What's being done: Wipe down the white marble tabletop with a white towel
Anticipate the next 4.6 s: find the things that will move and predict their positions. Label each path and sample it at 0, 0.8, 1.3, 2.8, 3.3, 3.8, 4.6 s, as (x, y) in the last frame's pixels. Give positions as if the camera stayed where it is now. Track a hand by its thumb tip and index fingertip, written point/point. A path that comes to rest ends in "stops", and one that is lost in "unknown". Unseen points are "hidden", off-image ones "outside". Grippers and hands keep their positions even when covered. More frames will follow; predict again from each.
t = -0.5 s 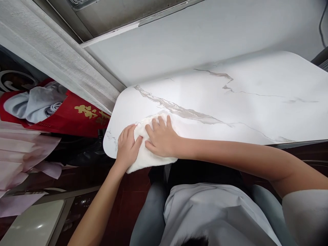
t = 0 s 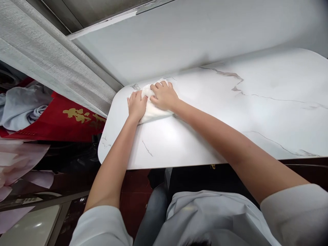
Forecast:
white towel: (153, 103) (154, 88) (156, 90) (187, 120) (185, 98) (185, 92) (188, 101)
left hand: (144, 98)/(145, 91) (146, 79)/(147, 79) (149, 85)/(150, 82) (180, 111)/(180, 103) (177, 90)/(178, 85) (178, 83)/(177, 79) (181, 91)/(182, 87)
right hand: (152, 96)/(151, 90) (153, 77)/(154, 75) (158, 83)/(158, 81) (188, 110)/(187, 104) (188, 88)/(186, 85) (188, 81)/(185, 79) (195, 91)/(191, 87)

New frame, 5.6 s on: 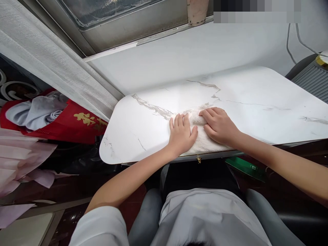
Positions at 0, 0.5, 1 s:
white towel: (199, 133) (196, 112) (195, 95)
left hand: (194, 127)/(190, 115) (190, 106)/(186, 99) (187, 91)/(187, 87)
right hand: (205, 124)/(199, 119) (197, 102)/(194, 99) (194, 87)/(193, 86)

